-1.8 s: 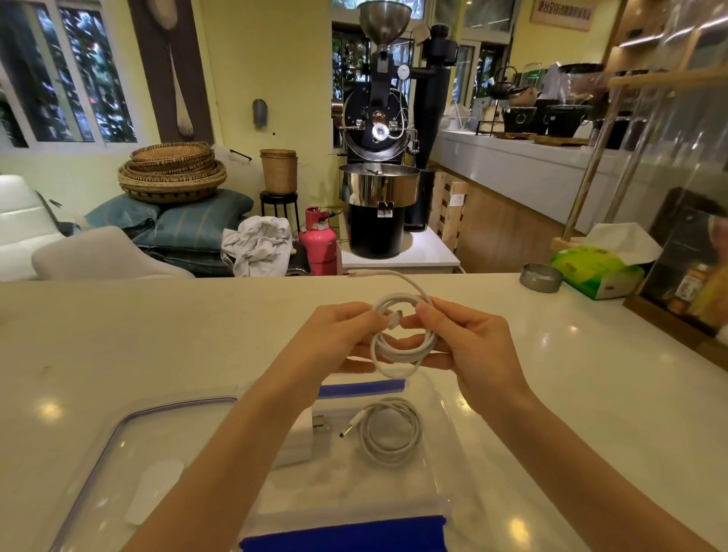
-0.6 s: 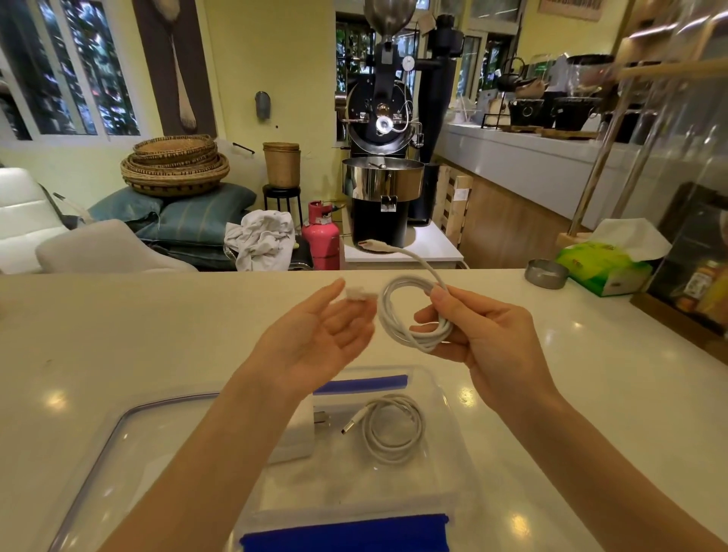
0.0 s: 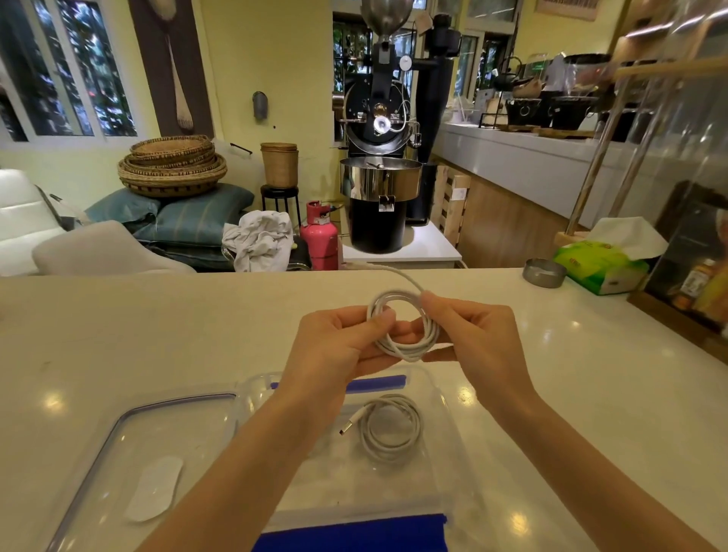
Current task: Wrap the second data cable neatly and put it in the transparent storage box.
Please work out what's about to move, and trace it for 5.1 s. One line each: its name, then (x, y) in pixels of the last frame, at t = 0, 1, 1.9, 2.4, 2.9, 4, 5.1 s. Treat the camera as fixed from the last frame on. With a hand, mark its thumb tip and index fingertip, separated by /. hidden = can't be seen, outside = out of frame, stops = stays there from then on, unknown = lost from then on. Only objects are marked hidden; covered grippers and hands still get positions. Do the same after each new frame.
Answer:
coiled white data cable: (403, 323) (384, 312) (423, 337) (438, 354) (472, 409) (360, 403) (314, 463)
left hand: (396, 312)/(408, 317) (370, 300)/(381, 296) (409, 325)/(423, 312) (422, 341)/(438, 325) (465, 394)/(484, 377) (353, 399)/(336, 361) (316, 440)/(315, 440)
right hand: (424, 290)/(411, 299) (436, 295)/(432, 293) (431, 296)/(404, 311) (432, 327)/(397, 334) (384, 343)/(361, 334) (360, 393)/(351, 375) (318, 467)/(323, 476)

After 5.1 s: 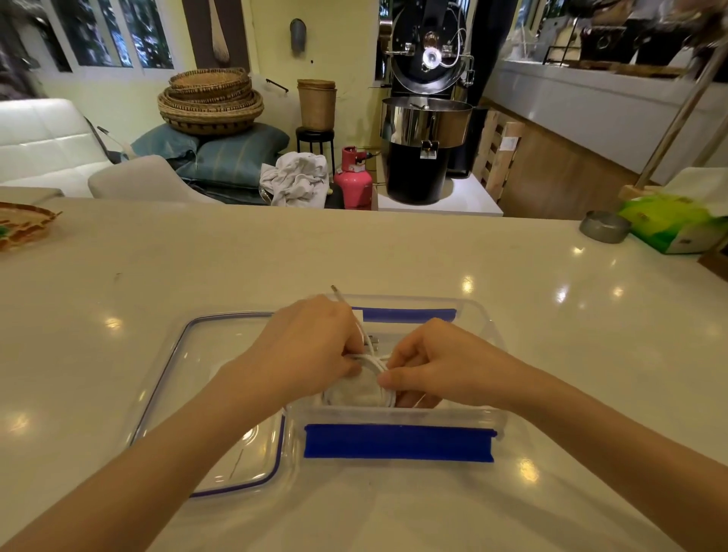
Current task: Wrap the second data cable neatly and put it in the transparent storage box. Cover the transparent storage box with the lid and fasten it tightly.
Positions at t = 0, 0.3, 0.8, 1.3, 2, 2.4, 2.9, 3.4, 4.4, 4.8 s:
coiled white data cable: (362, 381) (363, 385) (367, 385) (371, 387) (374, 391) (374, 391) (374, 391) hidden hidden hidden
clear plastic lid with blue seal: (210, 387) (210, 387) (210, 387) (210, 387) (210, 387) (221, 376) (257, 234) (410, 305) (405, 351) (399, 345)
left hand: (372, 356)/(369, 357) (370, 366)/(368, 353) (359, 363)/(369, 359) (366, 357)/(377, 361) (171, 379)/(152, 350) (158, 352)/(157, 337) (219, 238)/(220, 196) (393, 365)/(419, 344) (402, 431)/(409, 395) (389, 416)/(396, 387)
right hand: (373, 378)/(377, 387) (375, 380)/(388, 393) (376, 346)/(377, 347) (387, 341)/(390, 354) (279, 306)/(288, 297) (289, 290)/(291, 286) (349, 201)/(347, 195) (470, 264)/(474, 243) (477, 307)/(479, 282) (472, 310)/(475, 283)

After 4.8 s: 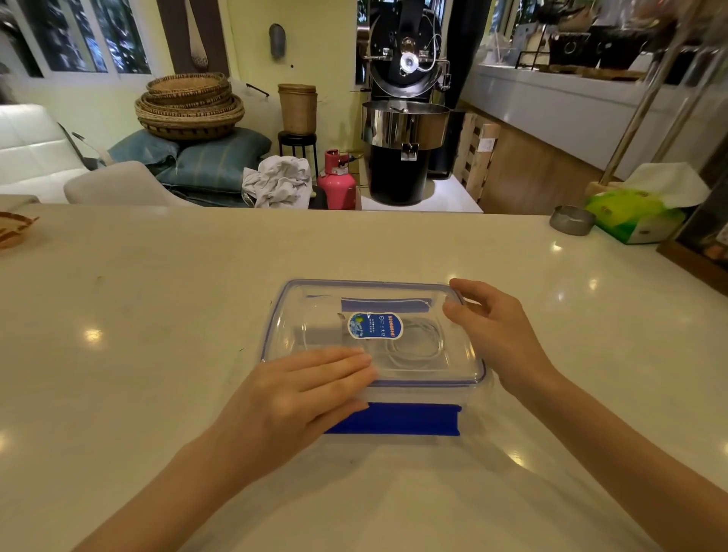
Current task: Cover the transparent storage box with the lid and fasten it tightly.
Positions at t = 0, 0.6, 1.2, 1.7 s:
left hand: (365, 396)/(372, 369) (359, 436)/(374, 357) (373, 411)/(375, 361) (373, 408)/(373, 357)
right hand: (444, 297)/(446, 273) (368, 284)/(379, 308) (371, 286)/(373, 290) (374, 281)/(366, 275)

